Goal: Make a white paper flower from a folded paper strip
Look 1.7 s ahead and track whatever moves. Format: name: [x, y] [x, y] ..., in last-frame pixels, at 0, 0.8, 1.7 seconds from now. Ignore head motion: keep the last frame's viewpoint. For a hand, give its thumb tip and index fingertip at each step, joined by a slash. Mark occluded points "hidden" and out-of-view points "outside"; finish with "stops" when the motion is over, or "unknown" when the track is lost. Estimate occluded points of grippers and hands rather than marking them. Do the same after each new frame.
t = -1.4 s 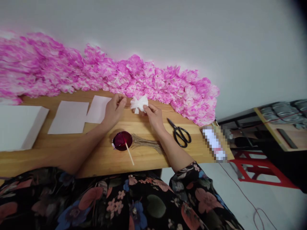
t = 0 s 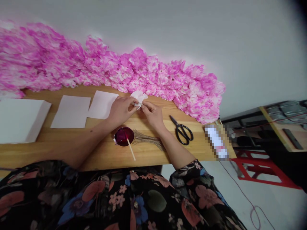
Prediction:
left hand: [137, 107]/[137, 105] [134, 101]/[131, 99] [135, 103]/[134, 105]

